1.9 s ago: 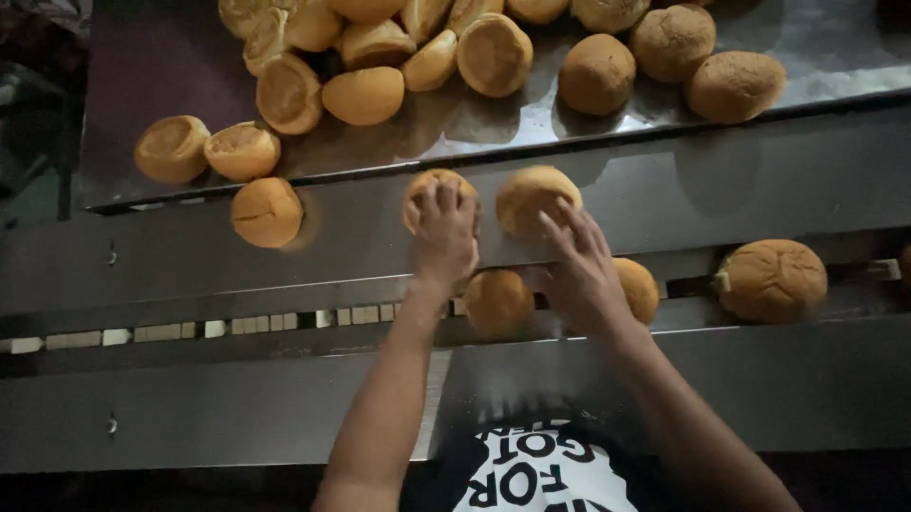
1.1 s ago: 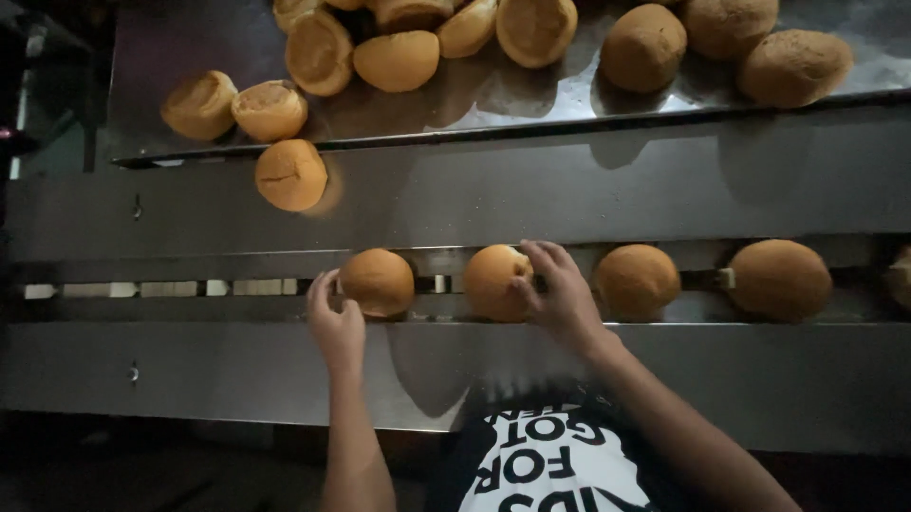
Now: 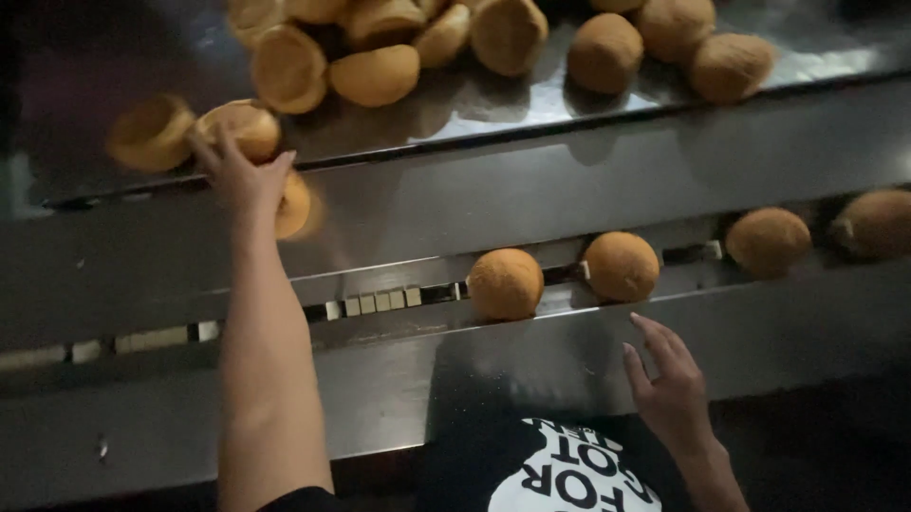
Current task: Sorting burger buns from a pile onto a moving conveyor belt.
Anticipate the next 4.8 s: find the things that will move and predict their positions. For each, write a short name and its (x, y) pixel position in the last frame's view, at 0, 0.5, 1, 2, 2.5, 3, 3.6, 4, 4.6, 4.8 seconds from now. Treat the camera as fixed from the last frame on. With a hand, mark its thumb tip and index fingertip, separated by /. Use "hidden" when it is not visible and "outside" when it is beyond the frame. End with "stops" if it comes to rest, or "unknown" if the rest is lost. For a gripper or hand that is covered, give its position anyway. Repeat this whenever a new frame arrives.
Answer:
creased burger bun: (289, 206) (401, 315) (401, 351) (658, 319) stops
burger bun: (239, 131) (408, 245) (527, 298) (596, 270) (883, 338) (883, 338) (883, 338) (883, 338) (883, 338) hidden
burger bun: hidden hidden hidden hidden (342, 129) (386, 304) (396, 339) (420, 324) (493, 296) (470, 299)
burger bun: hidden hidden hidden hidden (380, 166) (473, 346) (464, 366) (486, 357) (547, 344) (614, 285)
burger bun: hidden hidden hidden hidden (491, 152) (472, 163) (564, 278) (617, 278) (747, 277) (747, 277)
left hand: (291, 152)/(219, 122) (410, 286)/(389, 248) (410, 319)/(374, 294) (403, 106)/(335, 35) (341, 141)/(323, 130) (354, 320)/(394, 286) (368, 348)/(396, 324) (388, 337)/(425, 316) (457, 305)/(493, 289) (445, 306)/(466, 288)
right hand: (626, 354)/(633, 316) (533, 345)/(548, 286) (548, 290)/(561, 260) (604, 291)/(603, 262) (591, 279)/(592, 244) (493, 203)/(470, 159) (585, 280)/(589, 247) (592, 297)/(597, 255) (566, 372)/(559, 296) (614, 308)/(624, 252)

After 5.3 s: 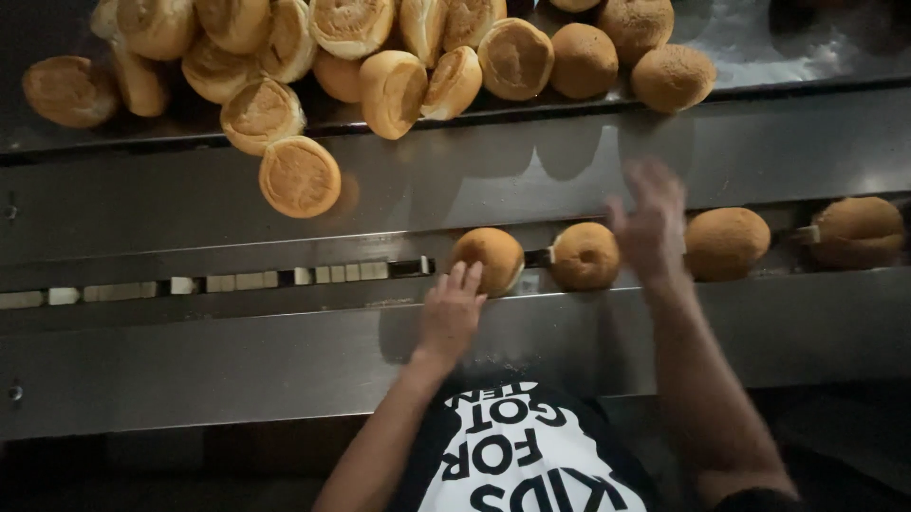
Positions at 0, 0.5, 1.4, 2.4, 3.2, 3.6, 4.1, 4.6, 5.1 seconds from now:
burger bun: (487, 262) (556, 262) (556, 262) (556, 262) hidden hidden hidden hidden hidden
burger bun: (672, 77) (673, 72) (556, 235) (766, 63) (766, 63) (766, 63) (766, 63) hidden hidden
burger bun: (635, 23) (631, 18) (514, 197) (497, 166) (498, 187) stops
burger bun: (582, 60) (582, 60) (438, 262) (599, 173) stops
burger bun: hidden hidden (409, 189) (422, 180) (391, 273) (368, 244) (306, 212) (556, 166) (556, 166)
burger bun: hidden hidden (447, 123) (447, 123) (444, 181) (468, 236) (494, 249) (543, 255) (543, 255)
burger bun: hidden hidden (360, 136) (360, 136) (360, 136) (360, 136) (360, 136) (497, 159) (655, 136)
burger bun: hidden hidden (320, 110) (320, 110) (320, 110) (320, 110) (320, 110) (407, 163) (347, 186)
left hand: (483, 291)/(476, 263) (484, 310)/(481, 282) (446, 283)/(421, 248) (425, 228)/(399, 176) (373, 264)/(384, 280) (370, 248)/(376, 266) (337, 250)/(317, 229) (422, 201)/(399, 181) (357, 208)/(346, 212)
right hand: (612, 199)/(631, 166) (589, 101)/(598, 51) (540, 254)/(553, 216) (497, 199)/(521, 151) (445, 221)/(436, 168) (462, 203)/(479, 198) (491, 237)/(490, 205) (519, 198)/(528, 170) (678, 194)/(648, 172)

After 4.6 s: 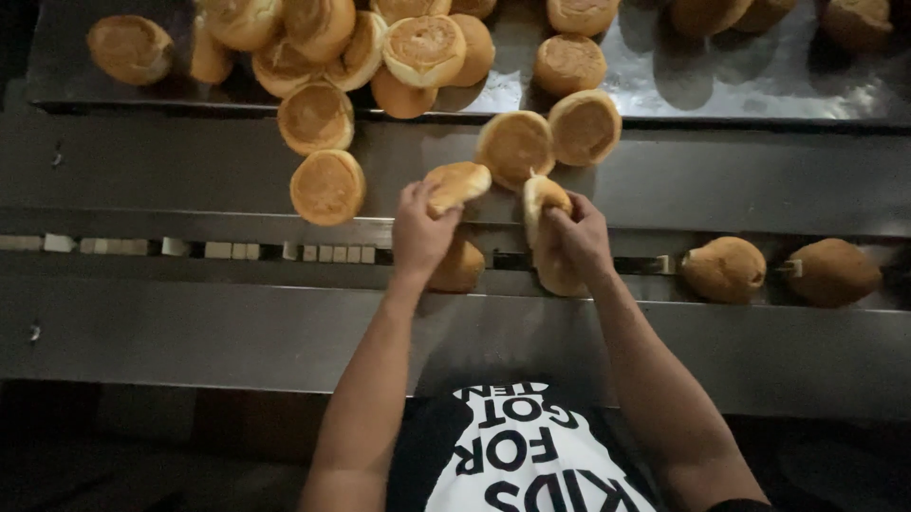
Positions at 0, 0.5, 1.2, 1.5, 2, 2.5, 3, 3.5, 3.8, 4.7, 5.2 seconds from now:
burger bun: (545, 206) (685, 217) (768, 139) (512, 243) (654, 257) (654, 257) (654, 257) (654, 257) (654, 257) hidden hidden
burger bun: (455, 186) (407, 207) (365, 176) (372, 207) (453, 250) (571, 253) stops
burger bun: hidden hidden (663, 182) (663, 182) (670, 178) (526, 273) (490, 257) (401, 234) stops
burger bun: (514, 148) (514, 148) (409, 138) (342, 175) (391, 208) (386, 205) (401, 270) (395, 356) (348, 319) (364, 277) (463, 251)
burger bun: (584, 127) (584, 127) (584, 127) (584, 127) (584, 127) (584, 127) (415, 192) (465, 290) (460, 247) (501, 248) (501, 248)
burger bun: (327, 186) (327, 186) (327, 186) (327, 186) (327, 186) (327, 186) (327, 186) (327, 186) (327, 186) (362, 206) (384, 251)
left hand: (457, 210)/(438, 189) (399, 213)/(386, 213) (336, 213)/(341, 188) (360, 231)/(358, 234) (438, 240)/(423, 250) (433, 214)/(420, 169) (385, 245)/(382, 217) (419, 341)/(439, 303) (364, 302)/(375, 271) (406, 245)/(359, 199) (406, 283)/(398, 249)
right hand: (547, 217)/(557, 190) (694, 233)/(669, 209) (729, 167)/(756, 137) (540, 283)/(542, 234) (631, 204)/(663, 155) (551, 267)/(545, 228) (516, 251)/(512, 226) (482, 291)/(484, 244) (496, 244)/(516, 213) (423, 317)/(404, 275) (525, 293)/(513, 269)

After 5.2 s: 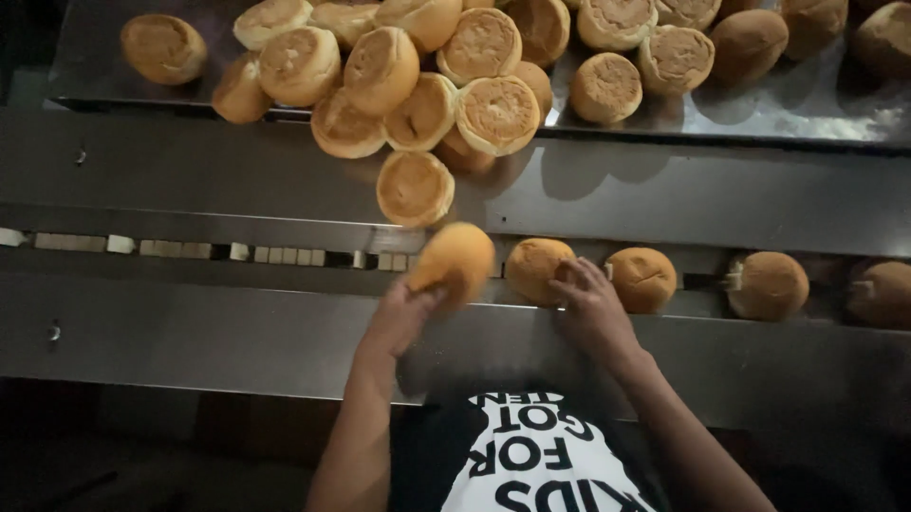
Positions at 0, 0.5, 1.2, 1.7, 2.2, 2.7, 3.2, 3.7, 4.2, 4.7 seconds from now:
burger bun: (539, 270) (741, 292) (741, 292) (741, 292) (741, 292) (741, 292) hidden hidden hidden hidden
burger bun: (451, 266) (495, 288) (728, 284) (728, 284) (728, 284) (728, 284) (728, 284) (728, 284) hidden hidden
burger bun: (414, 188) (414, 188) (526, 269) (477, 269) (546, 271) (798, 290) stops
burger bun: (497, 114) (497, 114) (497, 114) (497, 114) (497, 114) (598, 185) (583, 314) (737, 286) stops
burger bun: (480, 46) (480, 46) (480, 46) (480, 46) (480, 46) (541, 127) (552, 266) (499, 278) (452, 268) (301, 296)
burger bun: hidden hidden hidden hidden hidden (501, 219) (501, 219) (501, 219) (502, 213) (642, 278)
burger bun: (420, 111) (420, 111) (420, 111) (430, 116) (424, 153) (399, 219) (347, 247) stops
burger bun: (347, 124) (347, 124) (347, 124) (347, 124) (347, 124) (333, 211) (281, 208) stops
left hand: (449, 294)/(439, 259) (448, 263)/(425, 248) (509, 297)/(509, 264) (448, 168)/(431, 105) (441, 187)/(453, 155) (403, 237)/(414, 216) (523, 292)/(533, 253) (504, 316)/(512, 291) (450, 303)/(456, 278) (319, 309)/(308, 295)
right hand: (561, 306)/(550, 282) (513, 293)/(522, 252) (529, 290)/(550, 232) (488, 306)/(493, 257) (552, 280)/(554, 238) (604, 206)/(604, 193) (598, 294)/(577, 278) (645, 263)/(672, 245) (494, 238)/(505, 189) (638, 309)/(643, 256)

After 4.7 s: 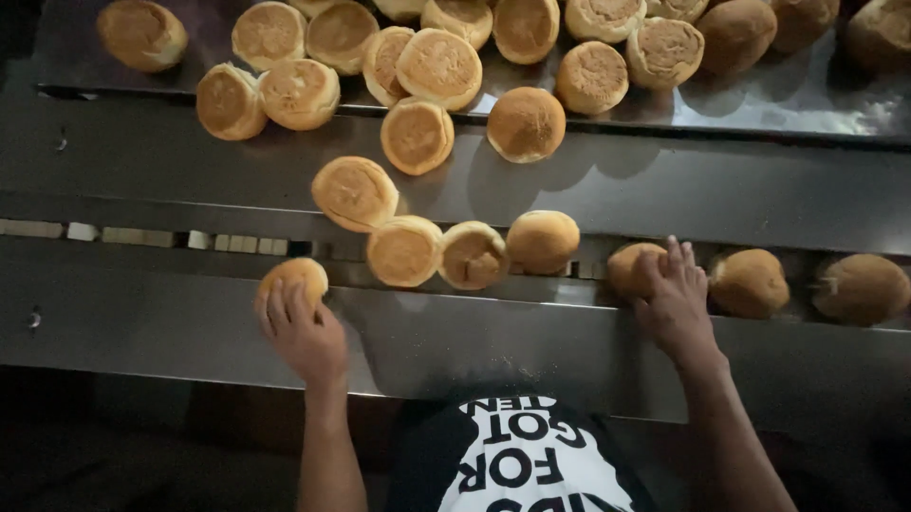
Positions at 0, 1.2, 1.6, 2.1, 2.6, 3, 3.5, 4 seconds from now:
burger bun: (293, 284) (421, 257) (421, 257) (499, 258) (605, 262) stops
burger bun: (636, 270) (835, 286) (835, 286) hidden hidden hidden hidden hidden
burger bun: (473, 255) (537, 244) (591, 264) (748, 276) (748, 276) (748, 276) (748, 276) hidden
burger bun: (404, 250) (479, 242) (365, 234) (355, 285) (423, 301) (381, 249) (442, 252) (676, 244)
burger bun: (354, 193) (354, 193) (416, 198) (420, 236) (510, 280) (512, 258) (794, 274) (794, 274)
burger bun: (525, 124) (525, 124) (525, 124) (525, 124) (525, 124) (525, 124) (525, 124) (497, 154)
left hand: (314, 297)/(302, 282) (490, 263)/(510, 225) (349, 222)/(338, 178) (327, 263)/(325, 238) (396, 281)/(397, 259) (371, 261)/(350, 235) (435, 251)/(433, 229) (444, 176)/(425, 136)
right hand: (632, 300)/(638, 249) (545, 265)/(547, 231) (609, 258)/(628, 234) (495, 264)/(494, 245) (511, 272)/(517, 254) (524, 270)/(548, 238) (544, 240)/(547, 206) (501, 197)/(509, 147)

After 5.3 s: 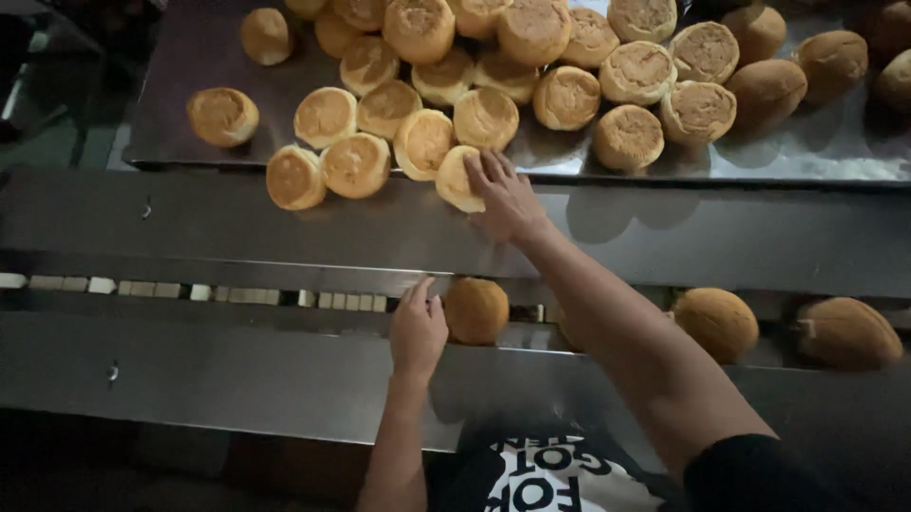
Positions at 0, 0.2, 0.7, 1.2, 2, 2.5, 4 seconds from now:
burger bun: (463, 178) (478, 207) (492, 331) (415, 291) (500, 295) stops
burger bun: (485, 118) (485, 118) (499, 156) (341, 255) (275, 277) (325, 275) (325, 275)
burger bun: hidden hidden hidden (411, 234) (406, 272) (453, 270) (681, 296)
burger bun: hidden hidden hidden hidden (449, 220) (534, 253) (388, 284)
burger bun: (567, 98) (567, 98) (567, 98) (567, 98) (567, 98) (567, 98) (532, 169)
burger bun: (628, 138) (628, 138) (628, 138) (628, 138) (628, 138) (628, 138) (630, 177)
left hand: (432, 299)/(428, 278) (427, 244)/(413, 217) (502, 181)/(489, 144) (326, 248)/(347, 249) (272, 289)/(248, 274) (449, 290)/(437, 252) (428, 312)/(428, 296)
right hand: (469, 217)/(466, 157) (482, 240)/(489, 195) (509, 338)/(509, 344) (447, 300)/(465, 278) (454, 234)/(454, 201) (536, 237)/(554, 257) (580, 215)/(583, 176)

